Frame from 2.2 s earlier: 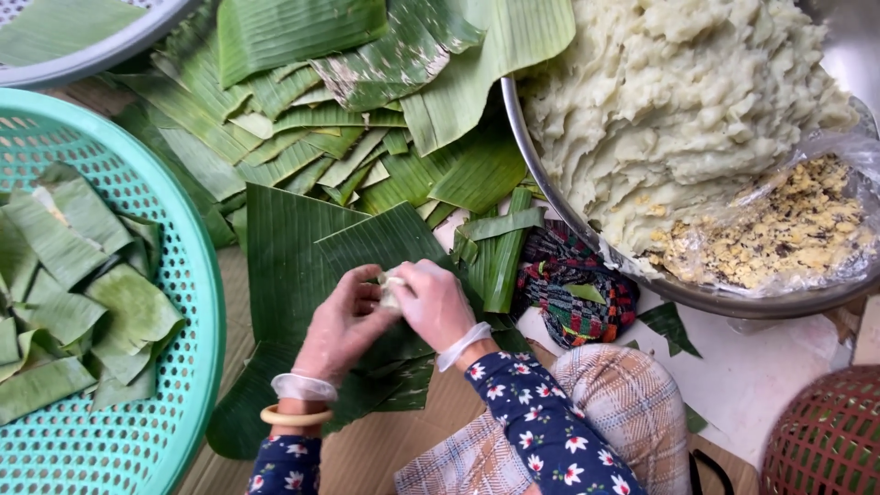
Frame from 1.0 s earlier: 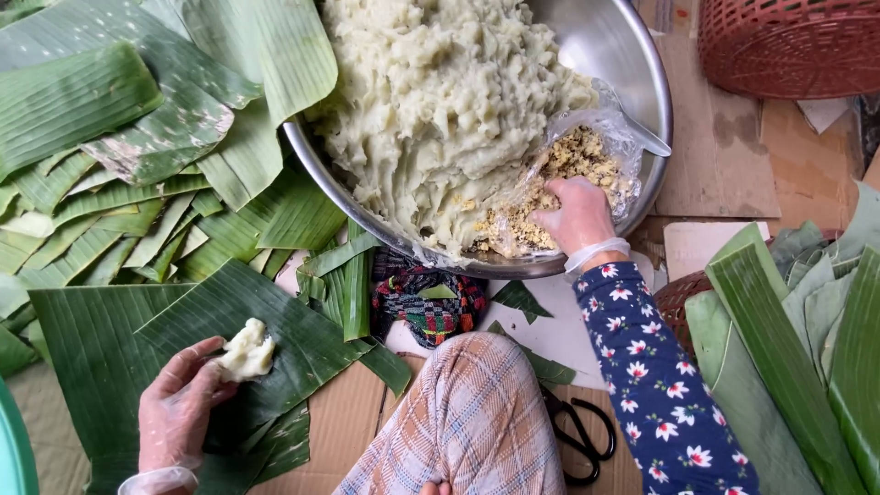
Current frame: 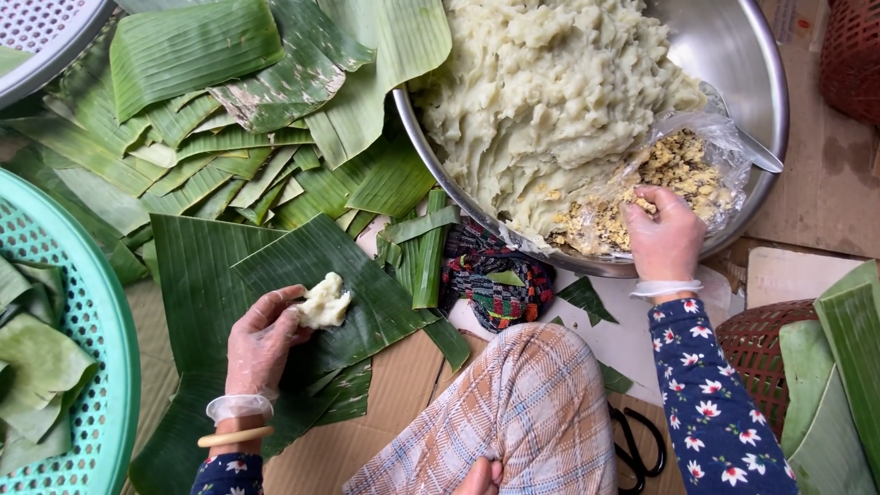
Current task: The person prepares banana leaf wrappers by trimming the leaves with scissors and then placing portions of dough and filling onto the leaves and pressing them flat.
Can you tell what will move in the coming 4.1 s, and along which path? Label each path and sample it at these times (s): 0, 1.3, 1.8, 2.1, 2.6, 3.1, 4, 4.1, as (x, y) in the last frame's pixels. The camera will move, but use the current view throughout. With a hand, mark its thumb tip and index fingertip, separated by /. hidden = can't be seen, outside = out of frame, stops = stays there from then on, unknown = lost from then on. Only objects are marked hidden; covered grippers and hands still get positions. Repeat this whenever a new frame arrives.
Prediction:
pinch of yellow crumbly filling: (642, 203) (573, 199) (563, 208) (564, 208) (564, 208) (564, 207) (401, 236) (354, 252)
right hand: (624, 211)/(633, 198) (560, 209)/(568, 195) (551, 217)/(556, 204) (553, 216)/(557, 203) (553, 215)/(558, 201) (554, 215)/(557, 201) (395, 244)/(391, 229) (355, 262)/(349, 249)

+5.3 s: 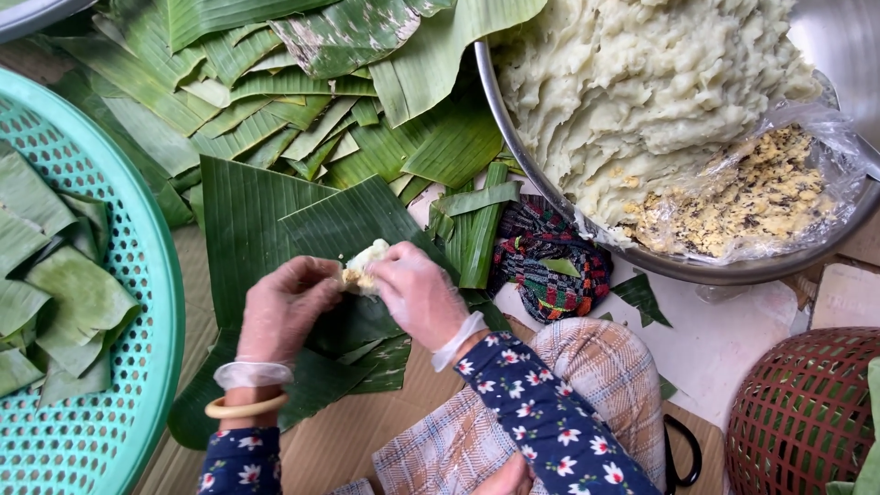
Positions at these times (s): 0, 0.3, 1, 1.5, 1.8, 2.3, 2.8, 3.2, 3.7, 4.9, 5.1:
pinch of yellow crumbly filling: (355, 281) (363, 279) (368, 278) (370, 276) (371, 275) (369, 273) (366, 272) (366, 271) (366, 270) (375, 281) (374, 276)
left hand: (345, 284)/(341, 269) (361, 281)/(358, 272) (363, 283)/(357, 276) (364, 285)/(359, 274) (363, 285)/(361, 274) (365, 286)/(359, 275) (364, 283)/(360, 271) (364, 282)/(360, 271) (363, 281)/(359, 270) (365, 283)/(365, 268) (379, 301)/(369, 267)
right hand: (375, 281)/(366, 271) (378, 275)/(367, 275) (379, 273)/(372, 264) (378, 282)/(371, 265) (380, 281)/(372, 262) (379, 286)/(372, 265) (379, 281)/(373, 264) (378, 279)/(375, 265) (379, 278)/(375, 264) (386, 274)/(378, 262) (399, 296)/(379, 260)

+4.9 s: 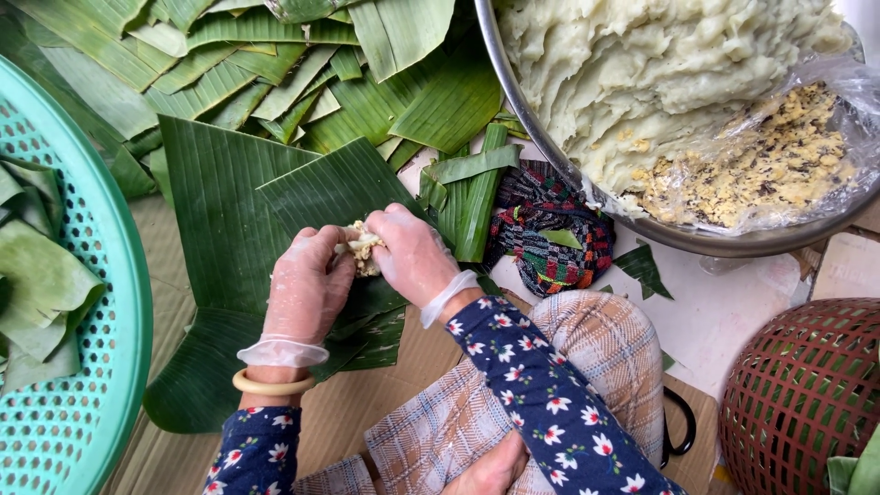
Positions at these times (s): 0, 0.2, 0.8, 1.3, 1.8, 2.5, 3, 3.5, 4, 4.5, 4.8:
pinch of yellow crumbly filling: (363, 257) (362, 251) (348, 243) (359, 246) (358, 250) hidden hidden hidden hidden hidden hidden
left hand: (352, 259)/(352, 243) (368, 278)/(357, 242) (341, 252)/(341, 243) (365, 291)/(333, 276) (354, 279)/(345, 235) (313, 250)/(332, 235) (237, 250)/(256, 233) (305, 259)/(296, 232) (339, 244)/(344, 221) (341, 266)/(334, 245) (367, 299)/(326, 230)
right hand: (375, 249)/(366, 236) (389, 272)/(367, 234) (364, 249)/(360, 249) (382, 258)/(377, 235) (373, 251)/(362, 229) (344, 219)/(330, 184) (274, 228)/(277, 162) (403, 232)/(394, 199) (374, 254)/(369, 237) (371, 260)/(374, 255) (367, 256)/(361, 188)

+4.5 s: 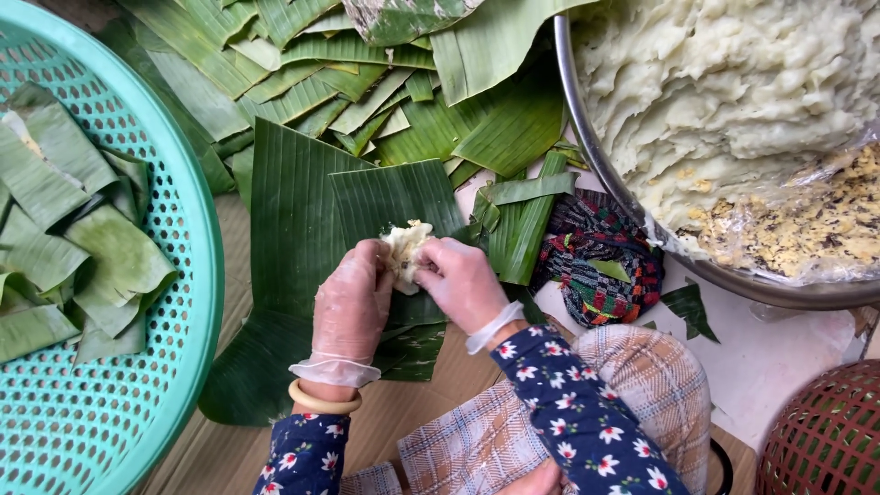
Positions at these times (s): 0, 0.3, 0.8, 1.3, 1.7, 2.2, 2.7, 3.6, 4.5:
small lump of white dough: (404, 256) (402, 254) (398, 254) (392, 248) (387, 243) (381, 238) (380, 247) (378, 265) (393, 272)
left hand: (389, 276)/(384, 255) (413, 311)/(380, 240) (382, 272)/(379, 255) (302, 227)/(304, 214) (295, 233)/(298, 218) (324, 246)/(330, 232) (323, 238)/(330, 223) (333, 231)/(343, 213) (383, 287)/(374, 280)
right hand: (418, 272)/(423, 269) (415, 269)/(418, 203) (424, 268)/(414, 252) (339, 252)/(333, 187) (331, 235)/(333, 176) (346, 234)/(352, 178) (332, 233)/(338, 175) (364, 236)/(357, 188) (375, 246)/(363, 199)

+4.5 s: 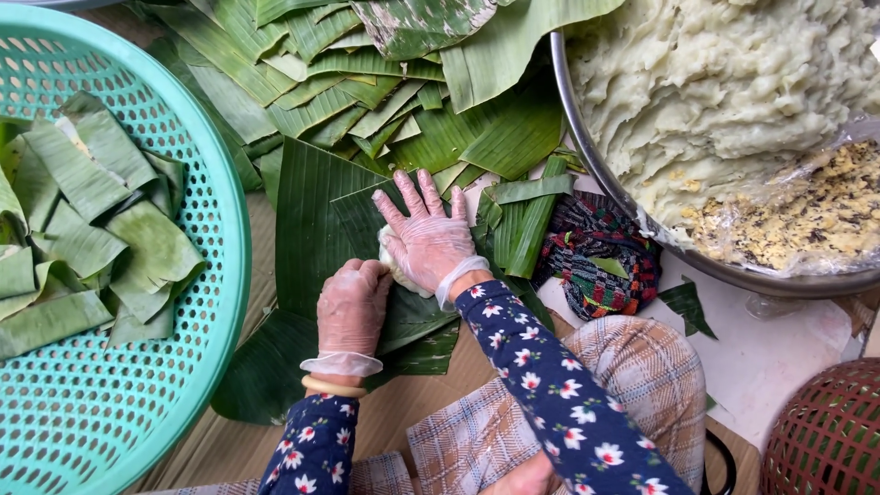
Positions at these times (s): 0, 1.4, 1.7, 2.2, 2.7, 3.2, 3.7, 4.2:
small lump of white dough: (401, 264) (389, 252) (392, 244) (397, 238) stops
left hand: (391, 282)/(383, 274) (351, 242)/(356, 231) (352, 243)/(355, 234) (365, 249)/(369, 238) (376, 248)/(382, 240) stops
right hand: (385, 241)/(374, 198) (362, 289)/(360, 219) (372, 261)/(360, 219) stops

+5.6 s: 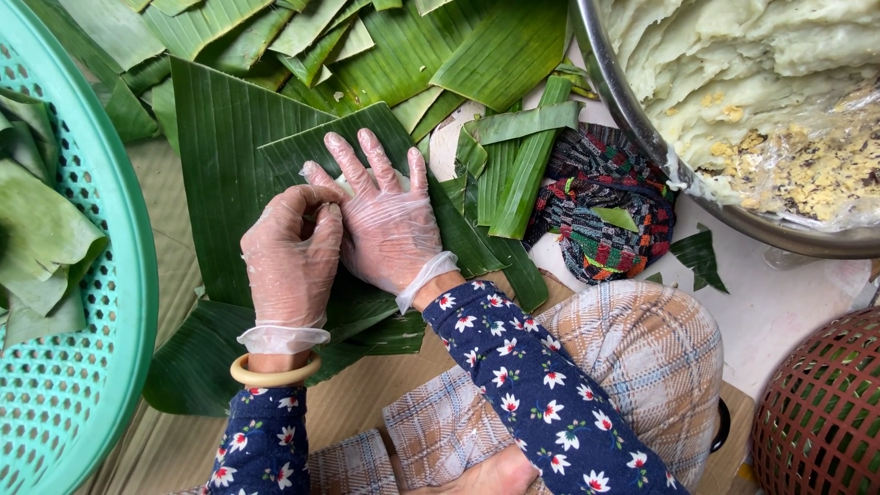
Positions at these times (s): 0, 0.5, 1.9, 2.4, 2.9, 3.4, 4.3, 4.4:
small lump of white dough: (357, 188) (359, 188) (359, 187) (358, 186) (357, 186) (365, 201) (380, 230) (380, 230)
small dark green banana leaf sheet: (375, 217) (375, 217) (375, 217) (375, 217) (375, 217) (375, 217) (378, 247) (377, 252)
left hand: (329, 207)/(338, 201) (330, 205)/(339, 199) (329, 205)/(336, 198) (328, 206)/(337, 199) (329, 206)/(336, 200) (312, 210)/(310, 184) (309, 181)/(296, 168) (306, 185)/(294, 173)
right hand: (329, 228)/(307, 166) (329, 228)/(307, 165) (326, 226)/(307, 163) (327, 224)/(306, 163) (327, 226)/(306, 165) (336, 220)/(309, 160) (376, 141)/(354, 121) (376, 138)/(371, 141)

